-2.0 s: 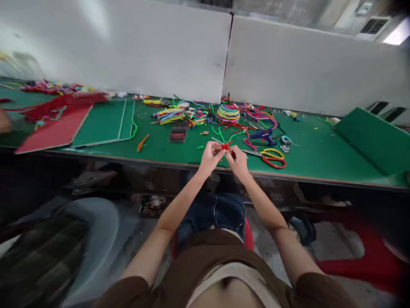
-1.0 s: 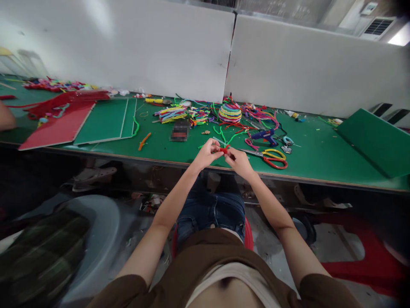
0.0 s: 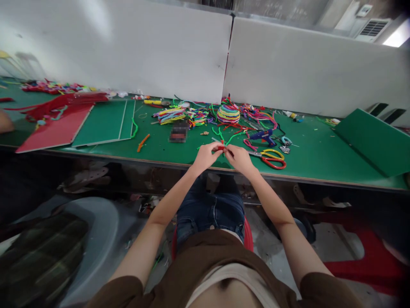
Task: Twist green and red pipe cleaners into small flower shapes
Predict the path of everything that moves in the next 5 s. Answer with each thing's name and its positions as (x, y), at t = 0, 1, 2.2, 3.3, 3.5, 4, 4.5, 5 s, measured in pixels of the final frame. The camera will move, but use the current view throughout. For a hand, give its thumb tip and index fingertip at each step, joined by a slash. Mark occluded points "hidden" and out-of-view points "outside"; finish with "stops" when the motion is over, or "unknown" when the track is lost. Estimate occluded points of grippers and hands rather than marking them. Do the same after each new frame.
left hand: (222, 152)/(225, 149) (222, 160)/(225, 159) (224, 149)/(225, 148) (213, 147)/(215, 151) (216, 149)/(216, 152) (220, 146)/(220, 149) (225, 146)/(223, 148) (217, 138)/(224, 145)
right hand: (225, 150)/(225, 154) (227, 158)/(226, 159) (225, 150)/(227, 154) (227, 157)/(225, 150) (222, 157)/(220, 152) (222, 156)/(218, 160) (221, 157)/(216, 159) (224, 153)/(220, 157)

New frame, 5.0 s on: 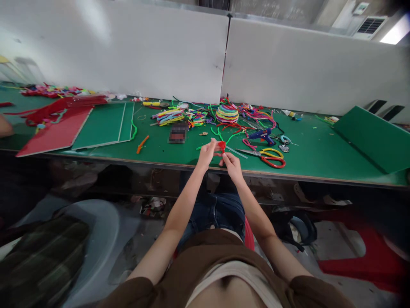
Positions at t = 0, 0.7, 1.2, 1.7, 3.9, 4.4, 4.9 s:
red pipe cleaner: (222, 146) (213, 143) (215, 143) (208, 143) hidden hidden (241, 132)
purple coiled pipe cleaner: hidden hidden hidden hidden (215, 112) (209, 128) (176, 132)
left hand: (216, 138)/(223, 145) (215, 141)/(215, 143) (220, 146)/(219, 144) (214, 142)/(213, 144) (196, 147)/(198, 148) (207, 132)/(207, 128) (173, 133)/(175, 132)
right hand: (223, 153)/(219, 157) (217, 158)/(214, 165) (217, 158)/(214, 162) (222, 154)/(219, 162) (217, 113)/(217, 112) (215, 129)/(215, 129) (240, 133)/(240, 134)

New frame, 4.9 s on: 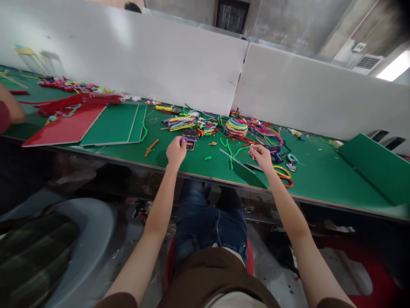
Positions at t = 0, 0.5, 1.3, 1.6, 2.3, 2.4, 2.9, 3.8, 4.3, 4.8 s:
red pipe cleaner: (252, 148) (249, 153) (250, 145) (251, 144) (248, 144) (247, 144) (240, 138) (242, 140) stops
purple coiled pipe cleaner: (187, 140) (163, 142) stops
long green pipe cleaner: (231, 155) (231, 155) (231, 159) (228, 136) (223, 140) (223, 140) (236, 135) (238, 141) stops
left hand: (184, 141)/(186, 140) (188, 139)/(184, 129) (232, 152)/(231, 146) (234, 140)/(233, 136) (230, 128)/(230, 132) (231, 129)/(230, 132) (238, 135)/(238, 139) (238, 145)/(238, 146) (234, 142)/(235, 144) (239, 146)/(239, 149)
right hand: (251, 149)/(250, 149) (246, 155)/(244, 152) (252, 143)/(252, 140) (255, 141)/(253, 140) (245, 146)/(243, 144) (245, 146)/(243, 144) (242, 139)/(240, 135) (240, 140)/(242, 140) (242, 144)/(243, 142) (240, 144)/(241, 144)

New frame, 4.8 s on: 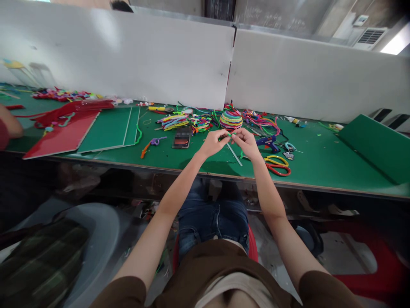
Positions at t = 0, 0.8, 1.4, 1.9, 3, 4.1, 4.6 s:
red pipe cleaner: (233, 134) (230, 143) hidden hidden hidden hidden hidden
long green pipe cleaner: (229, 136) (218, 149) (214, 144) (211, 142) (231, 147) (232, 152) (208, 146)
left hand: (230, 138)/(231, 141) (229, 140)/(224, 147) (226, 148)/(225, 151) (226, 146)/(223, 149) (230, 145)/(227, 154) (230, 152)/(227, 159) (226, 151)/(223, 152)
right hand: (231, 136)/(233, 135) (232, 143)/(228, 143) (232, 151)/(231, 150) (231, 146)/(230, 147) (234, 149)/(231, 147) (237, 151)/(235, 150) (232, 151)/(231, 150)

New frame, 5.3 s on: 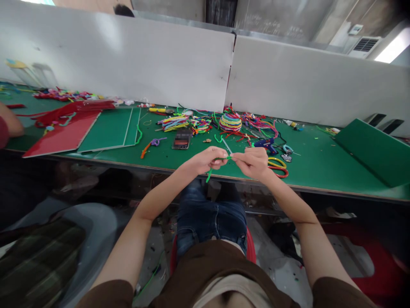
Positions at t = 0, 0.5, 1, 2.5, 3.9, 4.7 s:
long green pipe cleaner: (221, 161) (209, 152) (223, 157) (231, 155) (216, 164) (227, 164)
right hand: (233, 158)/(229, 158) (235, 160)/(234, 162) (235, 160)/(232, 160) (237, 155)/(232, 156) (235, 161)/(230, 161) (231, 166)/(230, 168)

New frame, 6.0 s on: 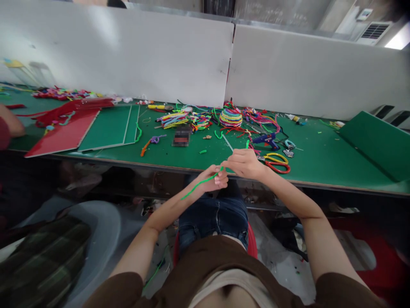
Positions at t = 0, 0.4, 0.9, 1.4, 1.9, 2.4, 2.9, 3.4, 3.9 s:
long green pipe cleaner: (211, 178) (218, 157) (225, 158) (224, 178) (244, 157) (245, 152) (238, 142) (227, 144) (232, 138)
translucent glue stick: (229, 144) (229, 144) (229, 144) (229, 144) (235, 151) (228, 131) (228, 124) (243, 157) (252, 132)
left hand: (226, 165)/(217, 176) (213, 152)/(214, 150) (223, 159)/(221, 159) (235, 171)/(229, 177) (225, 140)/(226, 140) (216, 117)/(221, 119) (209, 124)/(213, 123) (223, 150)/(225, 149) (229, 133)/(226, 130)
right hand: (228, 164)/(221, 166) (233, 155)/(231, 157) (228, 158)/(227, 160) (237, 168)/(233, 168) (267, 162)/(263, 161) (268, 157)/(265, 157) (256, 144)/(253, 144) (242, 135)/(239, 137) (237, 141)/(235, 142)

